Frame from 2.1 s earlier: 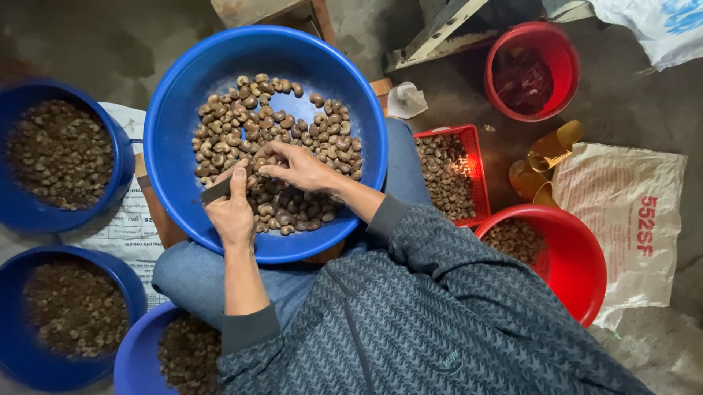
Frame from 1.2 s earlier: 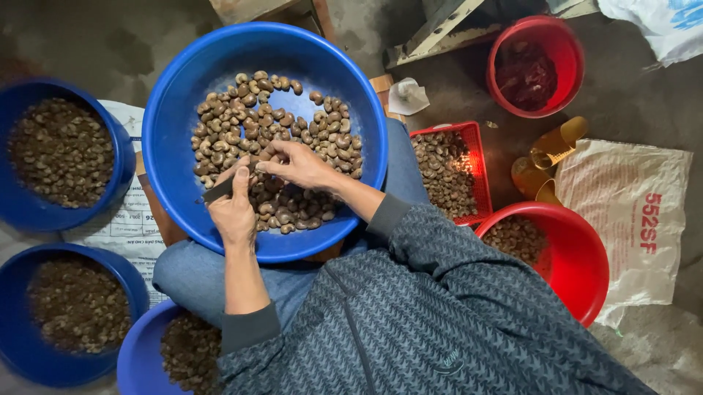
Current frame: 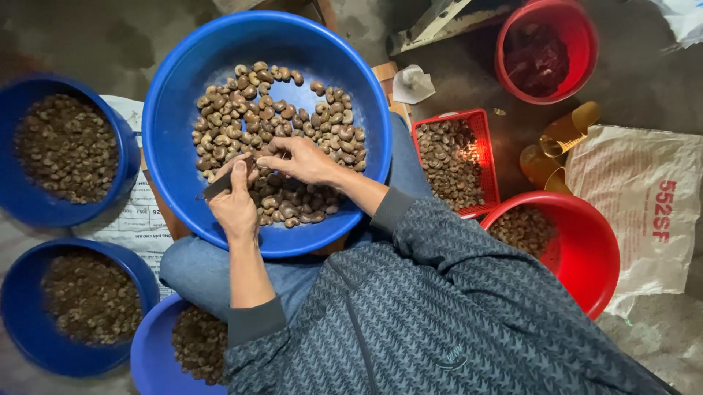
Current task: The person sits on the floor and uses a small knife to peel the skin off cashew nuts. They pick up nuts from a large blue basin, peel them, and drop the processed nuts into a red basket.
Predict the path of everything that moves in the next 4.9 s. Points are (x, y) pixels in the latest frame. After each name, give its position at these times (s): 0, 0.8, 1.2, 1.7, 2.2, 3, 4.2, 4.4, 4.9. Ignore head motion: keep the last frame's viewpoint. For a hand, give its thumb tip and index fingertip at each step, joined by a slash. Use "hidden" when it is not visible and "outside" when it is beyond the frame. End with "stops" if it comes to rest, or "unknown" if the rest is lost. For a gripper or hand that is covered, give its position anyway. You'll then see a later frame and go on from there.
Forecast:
right hand: (265, 161)/(267, 157) (261, 160)/(265, 160) (264, 152)/(256, 150) (265, 148)/(253, 141) (264, 151)/(252, 142) (266, 155)/(255, 144) stops

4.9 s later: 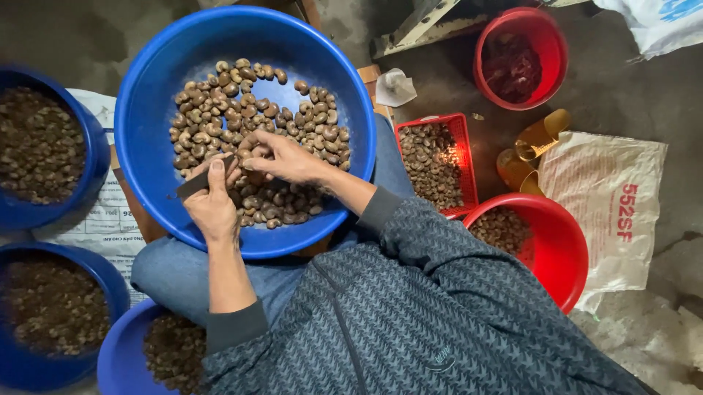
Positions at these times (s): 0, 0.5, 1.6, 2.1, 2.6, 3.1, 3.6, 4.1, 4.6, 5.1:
handful of cashew nuts: (243, 159) (413, 104) hidden hidden hidden hidden hidden hidden hidden hidden
handful of cashew nuts: hidden hidden hidden (259, 146) (250, 151) (241, 153) (239, 159) (239, 161) (241, 161) (245, 159)
right hand: (249, 161)/(242, 146) (409, 99)/(410, 85) (267, 142)/(271, 141) (263, 145)/(258, 138) (259, 153)/(251, 150) (245, 153)/(243, 147) (242, 160)/(237, 144) (244, 160)/(240, 146) (246, 163)/(242, 154) (250, 156)/(242, 159)

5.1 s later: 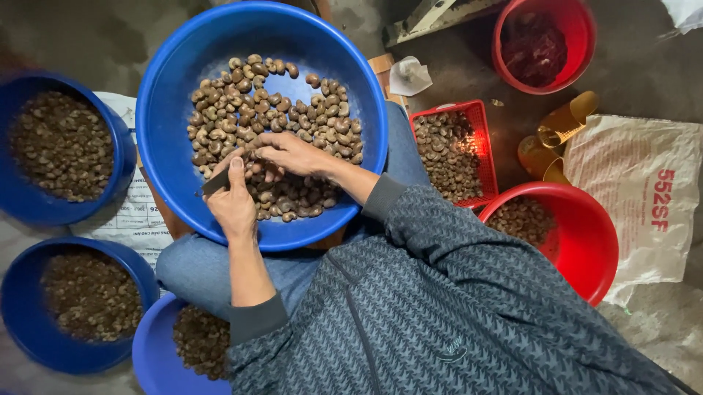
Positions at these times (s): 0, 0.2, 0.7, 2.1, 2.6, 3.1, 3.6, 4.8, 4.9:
right hand: (261, 151)/(254, 155) (261, 148)/(254, 156) (256, 149)/(253, 156) (255, 148)/(245, 142) (254, 163)/(252, 153) stops

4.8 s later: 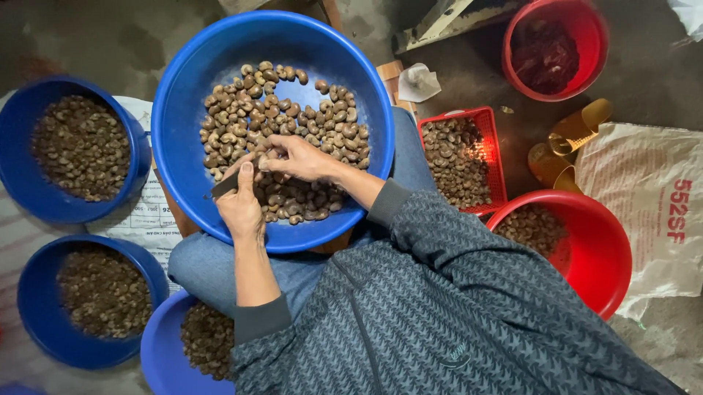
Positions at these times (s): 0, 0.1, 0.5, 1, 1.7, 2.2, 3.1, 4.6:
handful of cashew nuts: (260, 160) (260, 160) (260, 161) (262, 160) (452, 114) hidden hidden hidden
handful of cashew nuts: hidden hidden hidden hidden hidden hidden (282, 164) (267, 155)
right hand: (265, 165)/(261, 154) (265, 164)/(260, 152) (263, 167)/(260, 151) (266, 164)/(262, 157) (433, 113)/(442, 102) (418, 104)/(426, 79) (289, 165)/(286, 161) (272, 149)/(268, 139)

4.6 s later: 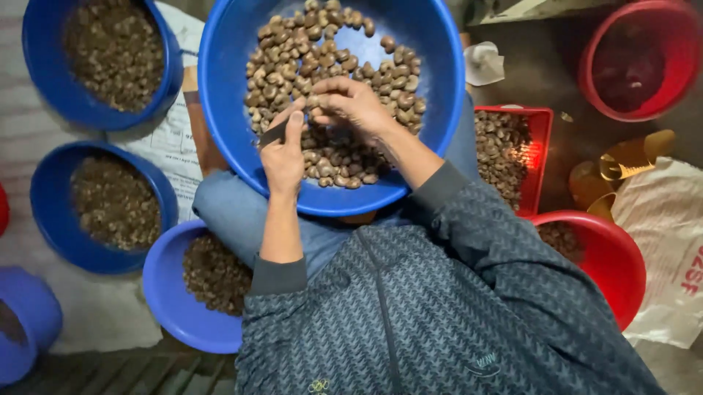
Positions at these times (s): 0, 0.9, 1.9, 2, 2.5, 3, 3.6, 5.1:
right hand: (320, 99)/(317, 87) (315, 108)/(307, 90) (312, 110)/(309, 95) (311, 110)/(310, 96) (311, 114)/(309, 99) (310, 121)/(306, 101) (310, 124)/(314, 108) (312, 127)/(316, 106)

